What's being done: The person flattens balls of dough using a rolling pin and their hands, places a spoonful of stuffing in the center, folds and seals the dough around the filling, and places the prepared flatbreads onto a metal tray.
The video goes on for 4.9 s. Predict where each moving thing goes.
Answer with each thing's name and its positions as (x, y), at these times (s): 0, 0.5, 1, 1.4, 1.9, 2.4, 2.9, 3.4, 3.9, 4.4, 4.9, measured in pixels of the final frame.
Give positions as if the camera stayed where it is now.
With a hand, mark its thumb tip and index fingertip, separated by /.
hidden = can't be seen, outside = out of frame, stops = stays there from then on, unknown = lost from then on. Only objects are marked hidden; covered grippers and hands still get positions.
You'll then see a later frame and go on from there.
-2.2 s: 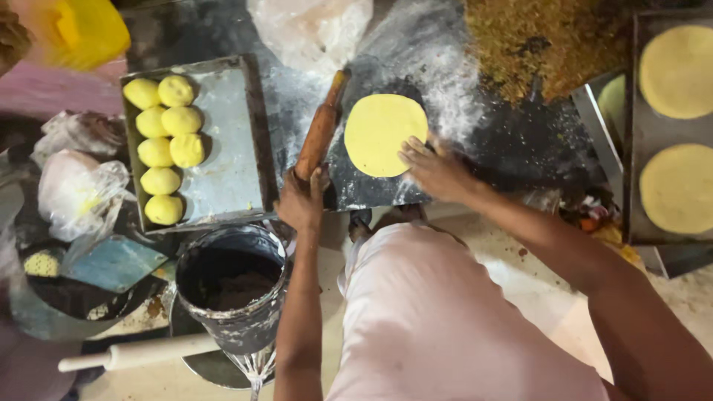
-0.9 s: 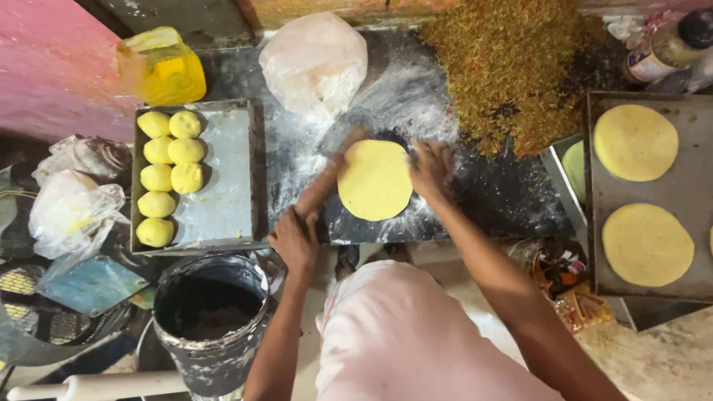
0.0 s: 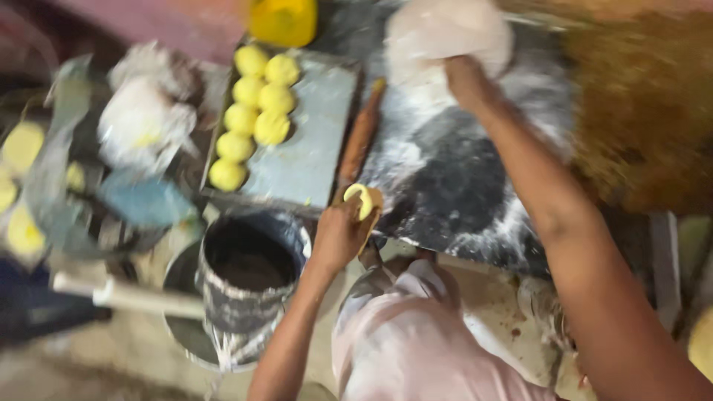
yellow dough round: (362, 207) (310, 276) (358, 254) (393, 220) (444, 195) (502, 182) (489, 186) stops
left hand: (373, 210)/(362, 207) (325, 283)/(316, 273) (360, 253)/(353, 234) (401, 225)/(393, 202) (456, 196)/(458, 171) (466, 232)/(471, 216) (511, 206)/(513, 181) (578, 101)/(562, 76) (615, 132)/(601, 116) (610, 161)/(600, 136) (591, 148)/(591, 123)
right hand: (443, 71)/(444, 62) (423, 65)/(422, 54) (647, 140)/(641, 139) (522, 162)/(529, 144) (479, 191)/(470, 169) (533, 226)/(528, 207) (575, 213)/(625, 193) unknown

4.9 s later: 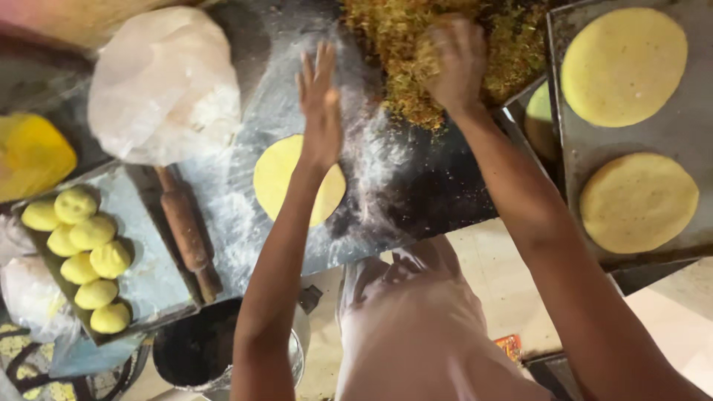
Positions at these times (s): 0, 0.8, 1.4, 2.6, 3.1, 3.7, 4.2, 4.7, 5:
yellow dough round: (296, 180) (296, 180) (296, 180) (296, 180) (296, 180) (311, 161) (295, 169) (269, 206) (272, 216)
handful of brown shredded stuffing: (441, 50) (475, 24) (250, 233) (301, 207) (301, 207) (290, 195) (262, 221) (219, 280) (219, 298)
left hand: (336, 96)/(330, 52) (267, 210)/(270, 182) (246, 187)/(267, 153) (405, 2)/outside (260, 172)/(250, 162) (303, 186)/(292, 188) (274, 188)/(275, 179) (235, 208)/(233, 200) (252, 205)/(249, 199)
right hand: (423, 63)/(432, 31) outside (286, 186)/(272, 166) outside (390, 104)/(387, 93) (328, 115)/(326, 103) (300, 123)/(301, 115) (305, 169)/(302, 160) (296, 188)/(292, 178)

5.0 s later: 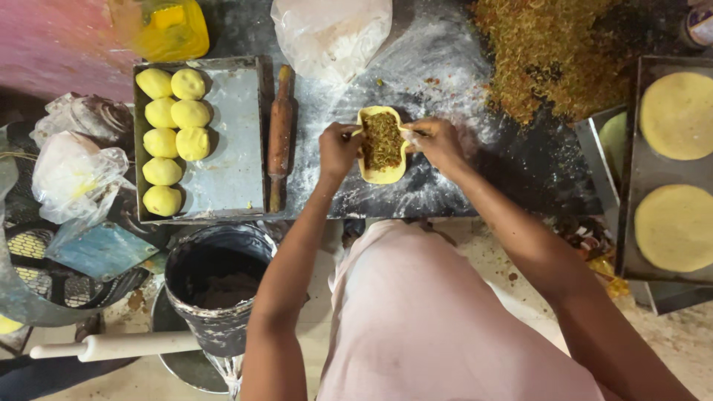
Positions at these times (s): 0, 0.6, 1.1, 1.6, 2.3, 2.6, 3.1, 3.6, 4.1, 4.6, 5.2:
yellow dough round: (381, 144) (381, 149) (385, 143) (385, 140) (388, 143) (391, 140) (392, 148) (388, 150) (388, 156) (390, 142) (390, 167)
left hand: (363, 133)/(359, 129) (383, 150)/(385, 132) (384, 141)/(382, 135) (384, 138)/(380, 134) (379, 139)/(377, 130) (382, 136)/(380, 129) (386, 139)/(384, 130) (380, 136)/(381, 135) (385, 136)/(378, 130) (384, 118)/(388, 116) (369, 162)/(366, 134)
right hand: (405, 134)/(403, 126) (391, 151)/(391, 141) (397, 124)/(380, 117) (379, 112)/(368, 109) (393, 111)/(379, 115) (389, 112)/(384, 109) (412, 127)/(397, 120) (404, 131)/(391, 115) (401, 133)/(391, 125) (391, 127)/(392, 122) (379, 151)/(374, 146)

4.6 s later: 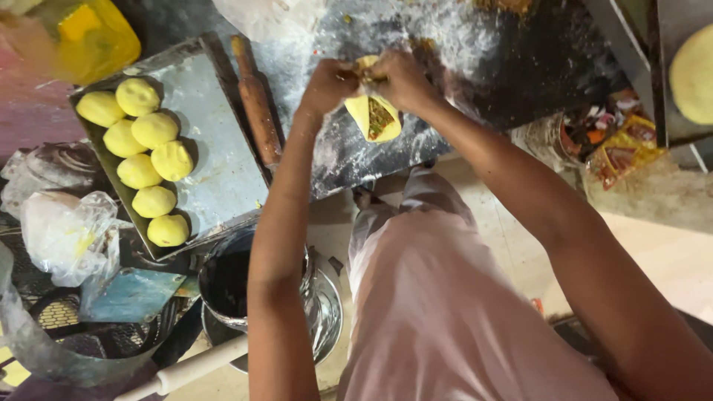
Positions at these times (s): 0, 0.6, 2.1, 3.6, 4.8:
yellow dough round: (374, 105) (380, 132) (378, 140) (378, 134) (365, 127)
left hand: (359, 81)/(363, 76) (359, 134)/(346, 104) (374, 141)/(365, 110) (375, 139)/(378, 120) (353, 139)/(330, 111)
right hand: (370, 88)/(369, 82) (365, 118)/(359, 115) (391, 132)/(375, 123) (388, 141)/(387, 125) (364, 124)/(360, 117)

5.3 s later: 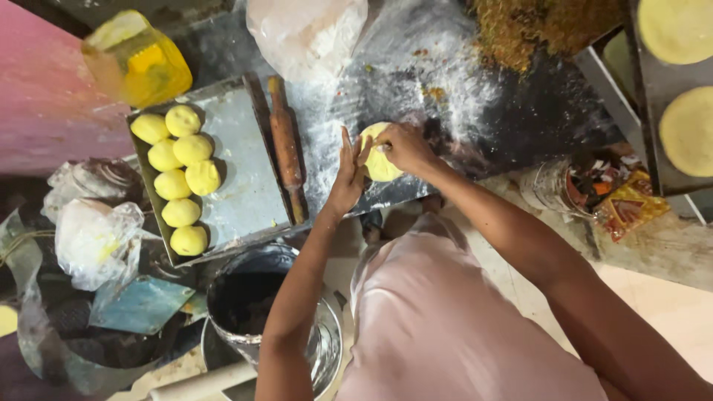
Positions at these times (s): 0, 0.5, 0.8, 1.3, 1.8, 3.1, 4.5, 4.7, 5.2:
yellow dough round: (382, 153) (387, 160) (389, 150) (356, 198) (350, 200) (317, 268) (354, 142) (368, 135) (368, 139)
left hand: (362, 169)/(343, 130) (359, 161)/(344, 128) (359, 161)/(346, 143) (336, 203)/(343, 184) (351, 203)/(344, 190) (273, 283)/(290, 254) (309, 147)/(335, 130) (314, 148)/(315, 134) (320, 153)/(325, 138)
right hand: (380, 147)/(375, 138) (381, 148)/(379, 138) (405, 121)/(409, 133) (445, 117)/(439, 87) (367, 179)/(340, 156) (296, 49)/(281, 31) (361, 142)/(357, 115) (372, 128)/(365, 95) (330, 110)/(327, 65)

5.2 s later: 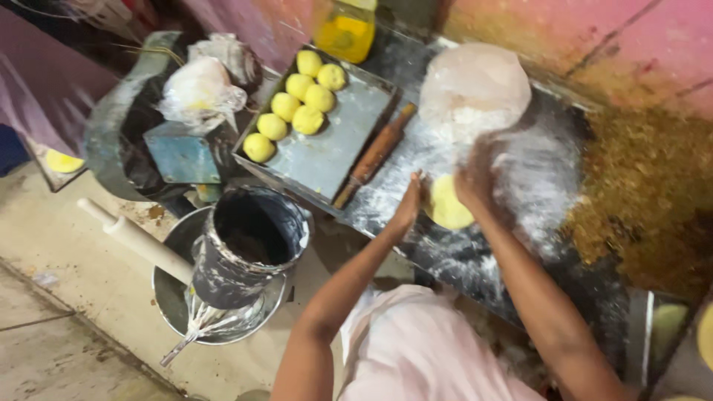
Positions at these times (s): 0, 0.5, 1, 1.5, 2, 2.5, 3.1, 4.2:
yellow dough round: (452, 202) (456, 198) (455, 198) (447, 195) (445, 199) (448, 206) (475, 218) (467, 217)
left hand: (413, 175)/(423, 172) (424, 177)/(444, 189) (422, 168)/(445, 179) (409, 176)/(432, 186) (412, 168)/(435, 182) (403, 194)/(422, 204) (434, 184)/(454, 197) (436, 192)/(455, 202)
right hand: (454, 157)/(483, 131) (480, 183)/(489, 171) (475, 162)/(507, 137) (453, 166)/(479, 143) (457, 184)/(481, 163) (463, 155)/(493, 128) (495, 208)/(509, 197) (476, 188)/(507, 165)

